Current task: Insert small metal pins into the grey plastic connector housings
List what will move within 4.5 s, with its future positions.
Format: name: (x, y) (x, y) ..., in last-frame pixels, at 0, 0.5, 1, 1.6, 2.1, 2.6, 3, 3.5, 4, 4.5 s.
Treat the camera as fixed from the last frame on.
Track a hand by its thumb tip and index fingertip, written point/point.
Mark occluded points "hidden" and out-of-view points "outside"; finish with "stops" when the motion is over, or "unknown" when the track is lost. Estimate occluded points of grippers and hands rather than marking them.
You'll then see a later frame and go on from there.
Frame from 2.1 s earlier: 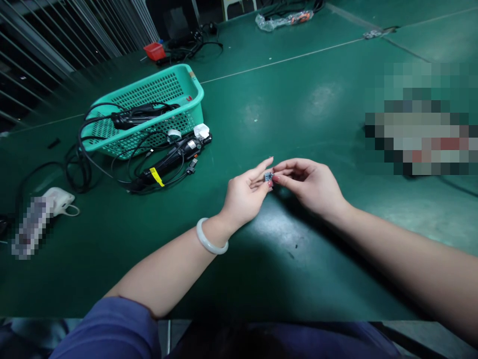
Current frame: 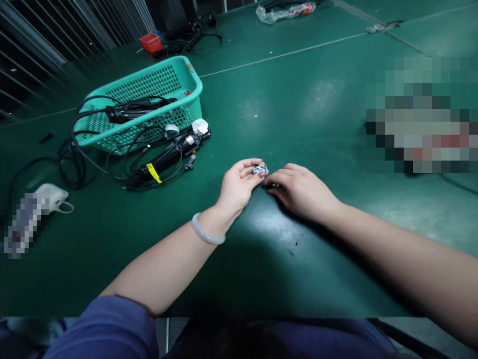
grey plastic connector housing: (260, 170) (260, 171) (267, 174) (268, 173) (270, 175) (271, 177) stops
left hand: (266, 173)/(261, 163) (265, 174)/(263, 162) (274, 182)/(268, 170) (272, 178)/(269, 168) (274, 180)/(270, 170) (277, 185)/(272, 173) (278, 184)/(271, 173) (278, 185)/(271, 173) (280, 185)/(270, 175) (282, 188)/(272, 176)
right hand: (272, 188)/(265, 187) (280, 177)/(275, 180) (286, 172)/(279, 176) (285, 172)/(278, 172) (286, 175)/(283, 179) (281, 172)/(278, 175) (279, 175)/(273, 175) (281, 173)/(279, 175) (285, 176)/(278, 182) (282, 178)/(279, 185)

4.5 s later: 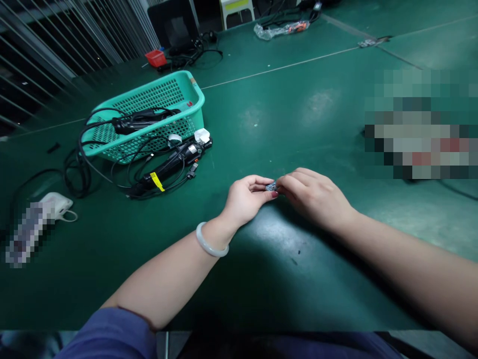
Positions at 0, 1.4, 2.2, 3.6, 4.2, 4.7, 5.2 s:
grey plastic connector housing: (271, 186) (267, 182) (276, 188) (261, 176) stops
long slotted metal pin: (275, 195) (275, 195) (275, 195) (272, 196) (273, 187) (278, 180) (285, 190)
left hand: (283, 195)/(273, 183) (272, 182)/(271, 173) (283, 188)/(287, 177) (262, 174)/(264, 168) (271, 181)/(266, 172) (272, 182)/(265, 172) (268, 178)/(263, 170)
right hand: (283, 185)/(280, 192) (290, 172)/(281, 178) (288, 180)/(281, 194) (275, 192)/(269, 191) (278, 184)/(275, 192) (282, 178)/(276, 178) (289, 181)/(280, 185)

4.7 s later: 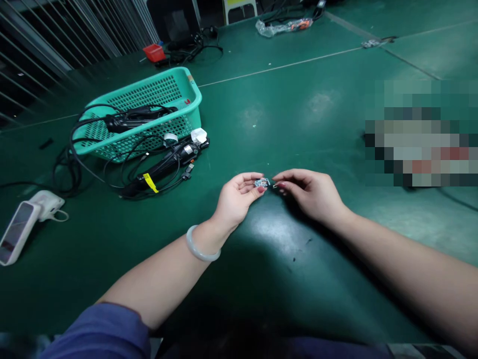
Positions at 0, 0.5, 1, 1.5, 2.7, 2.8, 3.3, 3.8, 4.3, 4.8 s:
grey plastic connector housing: (261, 182) (259, 182) (263, 184) (266, 186) (210, 192) (194, 200) (193, 213) (222, 197) (252, 180) (256, 180)
long slotted metal pin: (275, 185) (281, 195) (278, 193) (283, 182) hidden hidden hidden hidden (270, 206) (270, 206)
left hand: (268, 188)/(261, 177) (265, 183)/(260, 175) (268, 189)/(262, 178) (272, 193)/(266, 182) (210, 191)/(211, 183) (195, 197)/(196, 191) (198, 212)/(201, 206) (247, 192)/(255, 192) (254, 174)/(256, 171) (260, 185)/(260, 172)
right hand: (279, 184)/(273, 183) (285, 187)/(277, 190) (285, 190)/(281, 193) (294, 178)/(288, 185) (280, 183)/(274, 186) (281, 182)/(275, 184) (280, 184)/(273, 185) (277, 188)/(270, 188) (277, 191)/(272, 187) (276, 180)/(268, 182)

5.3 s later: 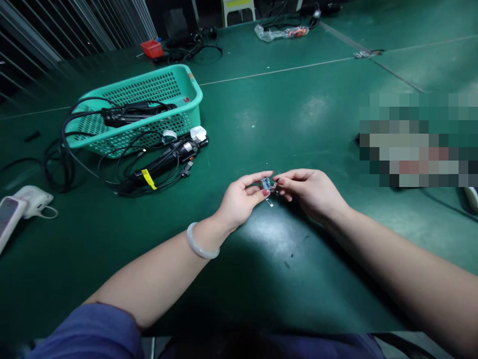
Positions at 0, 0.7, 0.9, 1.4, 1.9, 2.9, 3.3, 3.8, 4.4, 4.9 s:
grey plastic connector housing: (267, 183) (266, 183) (266, 183) (262, 183) (261, 182) (268, 190) (257, 180) (261, 181) (273, 192) (270, 191)
left hand: (274, 192)/(272, 174) (275, 193)/(272, 173) (274, 192)/(272, 173) (271, 190)/(270, 173) (268, 190)/(269, 173) (270, 196)/(277, 180) (262, 184)/(263, 172) (262, 182)/(259, 176) (278, 194)/(279, 183) (279, 199)/(273, 184)
right hand: (273, 182)/(275, 184) (272, 183)/(273, 180) (272, 183)/(272, 181) (270, 187)/(271, 182) (269, 185)/(270, 187) (273, 190)/(273, 194) (280, 188)/(279, 187) (282, 190)/(280, 195) (285, 187)/(283, 194) (280, 189)/(278, 193)

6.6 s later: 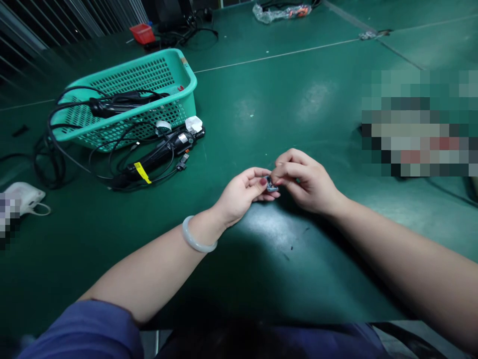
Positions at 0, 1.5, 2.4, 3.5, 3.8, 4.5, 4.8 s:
grey plastic connector housing: (271, 184) (257, 171) (257, 171) (259, 172) (259, 172) (263, 176) (264, 179)
long slotted metal pin: (269, 195) (269, 195) (269, 188) (271, 189) (275, 193) (283, 172) (270, 178)
small metal pin: (271, 179) (264, 171) hidden hidden hidden hidden hidden
left hand: (273, 178)/(272, 177) (260, 173)/(254, 165) (259, 174)/(254, 165) (262, 176)/(256, 167) (262, 176)/(256, 167) (269, 182)/(262, 171) (272, 186)/(264, 174)
right hand: (276, 178)/(273, 187) (271, 170)/(264, 172) (273, 190)/(272, 189) (272, 188)/(267, 188) (277, 187)/(269, 189) (294, 167)/(285, 175) (279, 173)/(270, 178)

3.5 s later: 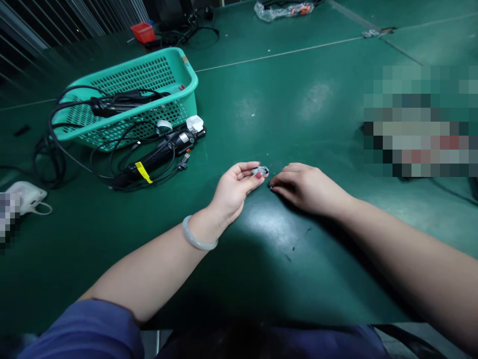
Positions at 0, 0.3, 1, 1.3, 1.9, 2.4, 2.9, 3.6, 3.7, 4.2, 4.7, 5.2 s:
grey plastic connector housing: (260, 172) (260, 172) (265, 176) (265, 179) (259, 170) (194, 194) (192, 207) (263, 161) (262, 163) (260, 174) (262, 173) (266, 174)
long slotted metal pin: (272, 189) (277, 193) (284, 171) (271, 178) hidden hidden (202, 211) (202, 211) (202, 211) hidden hidden hidden
left hand: (263, 176)/(257, 167) (263, 175)/(257, 167) (271, 182)/(263, 171) (273, 186)/(266, 173) (257, 173)/(258, 163) (192, 192)/(195, 186) (201, 206)/(201, 200) (264, 160)/(269, 154) (263, 152)/(270, 146) (259, 169)/(263, 163) (271, 181)/(272, 163) (278, 181)/(276, 162)
right hand: (274, 188)/(268, 188) (279, 187)/(270, 189) (295, 167)/(287, 175) (281, 173)/(271, 178) (284, 164)/(274, 166) (277, 169)/(271, 174) (276, 170)/(269, 175) (283, 168)/(274, 170) (287, 168)/(276, 168) (269, 181)/(264, 185) (274, 177)/(266, 179) (276, 176)/(272, 176)

